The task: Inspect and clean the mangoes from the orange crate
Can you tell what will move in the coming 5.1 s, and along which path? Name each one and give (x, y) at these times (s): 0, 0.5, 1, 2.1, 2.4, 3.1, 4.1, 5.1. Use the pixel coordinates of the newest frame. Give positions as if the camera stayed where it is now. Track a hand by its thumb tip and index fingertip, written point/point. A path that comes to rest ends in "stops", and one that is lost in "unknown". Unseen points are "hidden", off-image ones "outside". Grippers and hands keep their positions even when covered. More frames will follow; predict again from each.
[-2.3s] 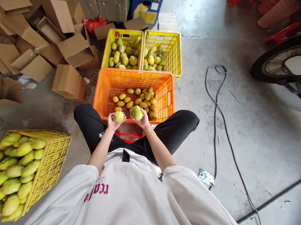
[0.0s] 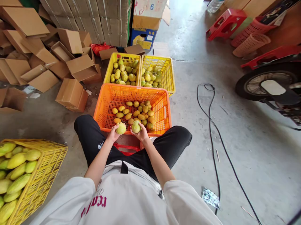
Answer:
green mango: (136, 127) (137, 127) (130, 65) hidden hidden hidden hidden hidden
streaked yellow-green mango: (119, 115) (119, 115) (119, 115) (119, 115) (119, 115) (119, 115) (115, 127) (121, 129)
left hand: (119, 125)/(121, 123) (117, 123)/(120, 124) (117, 123)/(121, 124) (137, 89)/(138, 89) (116, 123)/(115, 122) (122, 121)/(116, 116) (117, 127)/(115, 122) (123, 133)/(120, 129)
right hand: (138, 123)/(136, 122) (140, 123)/(139, 123) (140, 79)/(135, 78) (137, 126)/(136, 128) (138, 128)/(137, 130) (138, 130)/(138, 132) stops

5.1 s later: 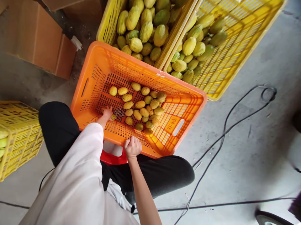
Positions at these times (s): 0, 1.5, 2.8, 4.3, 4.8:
streaked yellow-green mango: (113, 117) (105, 147) (101, 139) (102, 146) (102, 139)
yellow mango: hidden (137, 134) (131, 132) (126, 132) (133, 132)
left hand: (115, 122)/(113, 114) (108, 141)/(109, 130) (100, 128)/(108, 127) (104, 134)/(111, 134) (99, 127)/(109, 128)
right hand: (130, 139)/(128, 140) (136, 150)/(133, 144) (133, 148)/(130, 141) (124, 148)/(126, 140) (128, 148)/(130, 141)

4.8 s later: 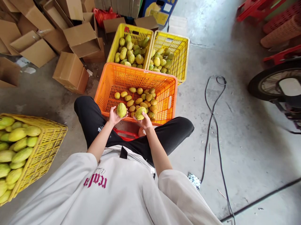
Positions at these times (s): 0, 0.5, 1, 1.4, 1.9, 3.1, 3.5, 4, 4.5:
right hand: (141, 111)/(141, 109) (143, 111)/(141, 108) (141, 111)/(139, 110) (144, 111)/(141, 109) (141, 110)/(139, 111) (147, 109)/(143, 109) (146, 110)/(144, 108) stops

